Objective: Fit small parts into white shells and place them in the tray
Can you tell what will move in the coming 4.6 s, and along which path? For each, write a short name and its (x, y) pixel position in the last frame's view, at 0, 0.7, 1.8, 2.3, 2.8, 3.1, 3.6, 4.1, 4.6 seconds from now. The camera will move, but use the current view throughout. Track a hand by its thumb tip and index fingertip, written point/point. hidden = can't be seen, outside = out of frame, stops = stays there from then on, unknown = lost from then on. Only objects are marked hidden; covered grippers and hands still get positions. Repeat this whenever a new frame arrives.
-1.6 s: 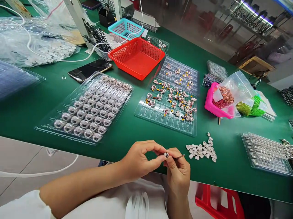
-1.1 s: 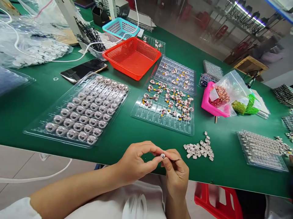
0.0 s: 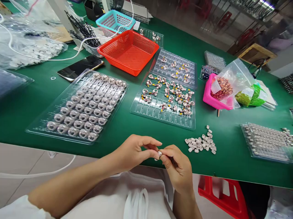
white curved earbud shell: (159, 155) (158, 160) (158, 163) (162, 157) (165, 152) (162, 151) stops
metal tweezers: (173, 162) (170, 162) hidden hidden (174, 156) (178, 158) (176, 158) (177, 150) (174, 154)
left hand: (158, 154)/(163, 150) (160, 164)/(161, 156) (159, 165)/(161, 163) unknown
right hand: (163, 156)/(157, 155) (161, 160)/(156, 163) (166, 160)/(156, 160) (157, 153)/(157, 148) (167, 155)/(166, 151) (168, 155)/(166, 153) (168, 152)/(166, 152) (167, 152)/(166, 155) (164, 153)/(164, 153)

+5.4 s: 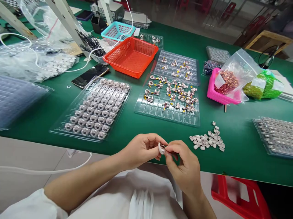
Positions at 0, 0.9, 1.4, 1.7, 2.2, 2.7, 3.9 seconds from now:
metal tweezers: (178, 159) (177, 155) (176, 153) (175, 153) (175, 154) (172, 150) (171, 142)
left hand: (168, 153)/(167, 147) (167, 149)/(166, 146) (167, 149)/(167, 146) (167, 149)/(166, 146) (166, 151)/(165, 148) (164, 148)/(170, 150) (160, 147)/(162, 146)
right hand: (168, 152)/(166, 152) (168, 151)/(163, 149) (166, 150)/(162, 147) (166, 149)/(162, 147) (166, 150)/(162, 151) (165, 147)/(164, 151) (163, 144)/(163, 150)

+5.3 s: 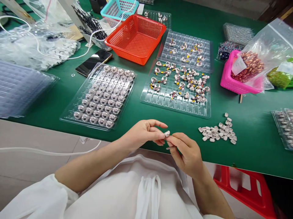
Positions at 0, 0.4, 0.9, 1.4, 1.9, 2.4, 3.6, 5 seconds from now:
white curved earbud shell: (167, 134) (167, 136) (165, 131) (164, 132) (165, 132) (165, 133) (171, 135) (171, 139)
metal tweezers: (171, 148) (175, 150) (195, 140) (200, 151) (195, 150) (195, 149) (183, 135) (185, 134)
left hand: (168, 135)/(167, 129) (170, 138)/(171, 135) (169, 131)/(170, 128) (168, 132)/(167, 129) (168, 132)/(168, 128) (168, 133)/(169, 129) (176, 133)/(175, 133) (173, 139)/(177, 136)
right hand: (172, 144)/(164, 140) (174, 145)/(166, 141) (189, 137)/(183, 130) (189, 147)/(189, 140) (183, 147)/(184, 140) (183, 146)/(182, 141) (174, 136)/(173, 136) (171, 137)/(176, 137)

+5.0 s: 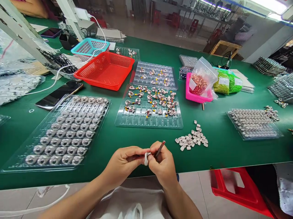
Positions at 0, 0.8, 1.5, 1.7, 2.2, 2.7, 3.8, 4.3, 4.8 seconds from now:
right hand: (147, 156)/(152, 155) (147, 159)/(152, 158) (148, 158)/(149, 161) (149, 157)/(149, 159) (150, 156)/(150, 158) (149, 156)/(150, 158) (152, 153)/(152, 155) (142, 153)/(148, 147) (163, 158)/(159, 151)

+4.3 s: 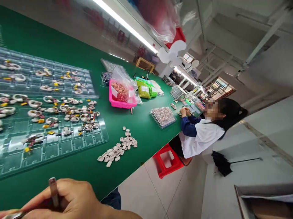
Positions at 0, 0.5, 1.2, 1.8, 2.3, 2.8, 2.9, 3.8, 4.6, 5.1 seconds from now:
white curved earbud shell: hidden hidden outside outside outside (31, 210) (43, 203) outside outside outside
metal tweezers: (54, 193) (60, 197) (70, 205) (69, 208) outside (120, 165) (118, 158) (67, 194) (51, 198) (42, 210)
small white cap: hidden hidden hidden hidden hidden hidden hidden (48, 193) outside outside
right hand: outside/(23, 208) (63, 202)/(57, 195) (59, 215)/(52, 209) (58, 216)/outside outside (110, 170)/(101, 170) (116, 159)/(109, 158) (55, 199)/(48, 194) outside outside

